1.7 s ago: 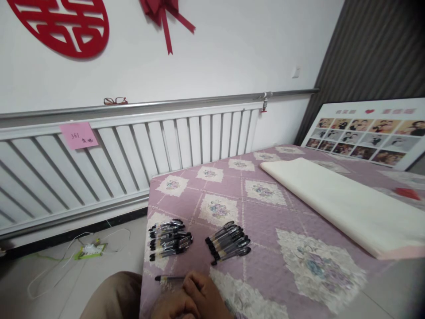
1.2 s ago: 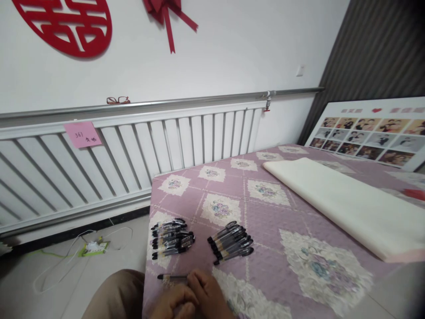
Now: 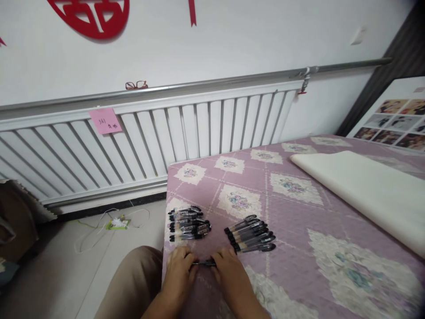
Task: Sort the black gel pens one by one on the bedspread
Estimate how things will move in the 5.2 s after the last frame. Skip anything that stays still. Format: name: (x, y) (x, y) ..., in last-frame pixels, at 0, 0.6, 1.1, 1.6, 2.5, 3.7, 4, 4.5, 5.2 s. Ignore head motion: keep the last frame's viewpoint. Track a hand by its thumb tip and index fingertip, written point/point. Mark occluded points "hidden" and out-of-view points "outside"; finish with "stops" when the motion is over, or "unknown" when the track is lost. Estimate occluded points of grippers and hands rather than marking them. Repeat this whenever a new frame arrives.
black gel pen: (199, 262) (200, 263) (200, 263) (201, 263) (202, 265) (254, 255) (253, 254) (265, 252) (265, 252)
left hand: (193, 265)/(199, 261) (195, 264)/(200, 261) (195, 264)/(199, 261) (195, 266)/(201, 261) (193, 273)/(202, 256) (187, 248)/(191, 239) (186, 248)/(190, 239) (186, 246)/(191, 238) (191, 249)/(194, 242)
right hand: (218, 267)/(211, 261) (215, 268)/(208, 264) (216, 267)/(210, 264) (210, 268)/(204, 265) (212, 269)/(206, 268) (270, 257)/(262, 252) (264, 252)/(259, 244) (235, 252)/(231, 232) (211, 239)/(205, 236)

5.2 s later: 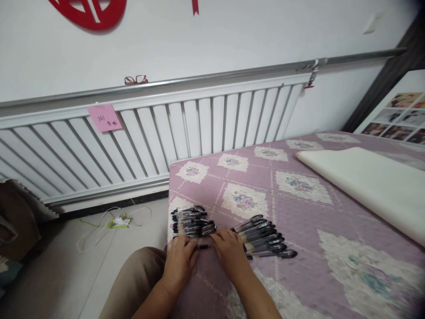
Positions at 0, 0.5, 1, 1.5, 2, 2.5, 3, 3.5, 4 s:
black gel pen: (194, 247) (194, 249) (193, 253) (195, 254) stops
left hand: (195, 251)/(198, 243) (196, 251)/(198, 249) (198, 256)/(196, 254) (197, 256)/(195, 255) (198, 258)/(198, 254) (200, 258)/(202, 256) stops
right hand: (216, 240)/(210, 237) (214, 239)/(211, 239) (216, 243)/(213, 243) (218, 255)/(214, 256) (216, 259)/(212, 258) (213, 260)/(210, 260) (210, 257)/(209, 261) (210, 258)/(209, 259) (212, 259)/(209, 257)

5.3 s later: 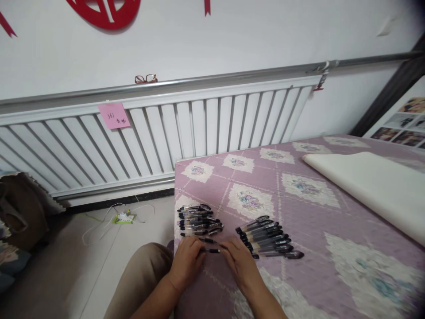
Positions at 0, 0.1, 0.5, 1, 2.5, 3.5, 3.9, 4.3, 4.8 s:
right hand: (221, 248)/(218, 246) (223, 243)/(218, 236) (219, 238)/(215, 233) (222, 242)/(219, 238) (235, 253)/(228, 248) (233, 255)/(224, 249) (228, 257)/(219, 251) (227, 258)/(219, 253) (238, 254)/(230, 249)

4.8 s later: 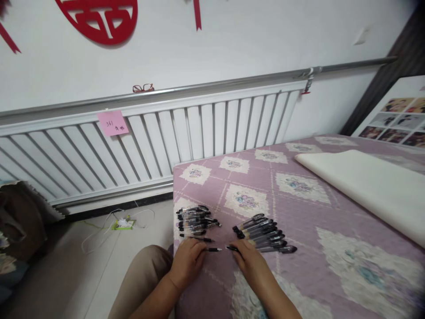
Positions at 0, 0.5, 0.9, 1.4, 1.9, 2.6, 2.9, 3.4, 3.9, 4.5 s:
black gel pen: (204, 249) (205, 249) (207, 252) (208, 253) (208, 250) (212, 244) (209, 252) (207, 256) stops
left hand: (203, 252)/(209, 247) (201, 251)/(207, 247) (204, 252)/(209, 250) (202, 252)/(206, 253) (198, 252)/(200, 234) (196, 245)/(191, 231) (205, 257)/(209, 246) (207, 256)/(207, 257) (208, 256)/(208, 255) (206, 254)/(208, 253)
right hand: (235, 251)/(227, 247) (236, 252)/(227, 247) (226, 256)/(217, 251) (224, 257)/(216, 254) (229, 250)/(224, 250) (236, 246)/(231, 245) (227, 251)/(223, 251) (228, 258)/(223, 255) (231, 252)/(230, 252) (231, 255)/(225, 251)

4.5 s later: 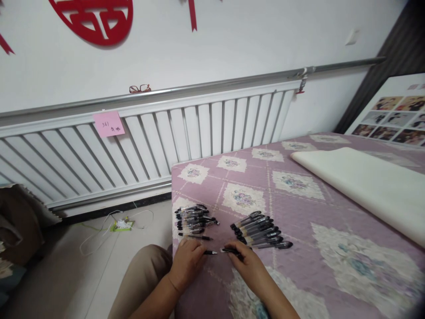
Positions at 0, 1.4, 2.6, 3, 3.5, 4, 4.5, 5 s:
small silver pen tip: hidden hidden hidden hidden (215, 230) (224, 224) stops
right hand: (229, 252)/(223, 248) (227, 239)/(224, 236) (215, 229)/(214, 230) (215, 232)/(216, 231) (221, 235)/(219, 229) (233, 258)/(227, 256) (219, 260)/(212, 256) (223, 254)/(216, 252)

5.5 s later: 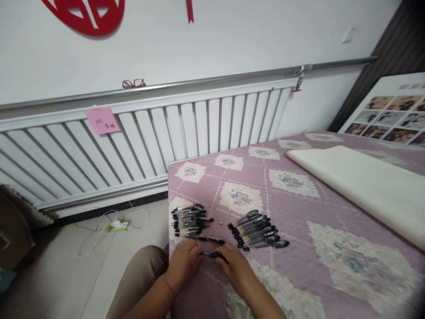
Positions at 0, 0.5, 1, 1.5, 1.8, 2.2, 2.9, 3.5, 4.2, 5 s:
black gel pen: (208, 254) (214, 263) (261, 257) (267, 254) stops
black gel pen: (200, 237) (200, 237) (203, 240) (201, 242) (196, 240) (197, 240) (195, 243) (195, 245) (195, 246) (200, 253)
clear and black pen cap: (217, 241) (217, 241) (217, 241) (217, 242) (217, 240) (227, 231) (216, 257) (219, 261) stops
small silver pen tip: hidden hidden hidden hidden hidden (215, 237) (215, 237) (215, 236) (216, 243) (214, 254)
left hand: (200, 253)/(201, 255) (204, 259)/(205, 255) (199, 250)/(203, 241) (200, 250)/(205, 241) (200, 250)/(205, 243) (201, 249)/(205, 245) (196, 247)/(201, 239) (197, 248)/(200, 246) (196, 249)/(201, 245) (200, 254)/(204, 252)
right hand: (219, 257)/(213, 256) (227, 263)/(220, 262) (274, 258)/(264, 251) (223, 245)/(221, 237) (222, 243)/(220, 239) (224, 233)/(220, 227) (220, 254)/(214, 253) (220, 238)/(219, 240) (218, 245)/(217, 245) (219, 257)/(216, 258)

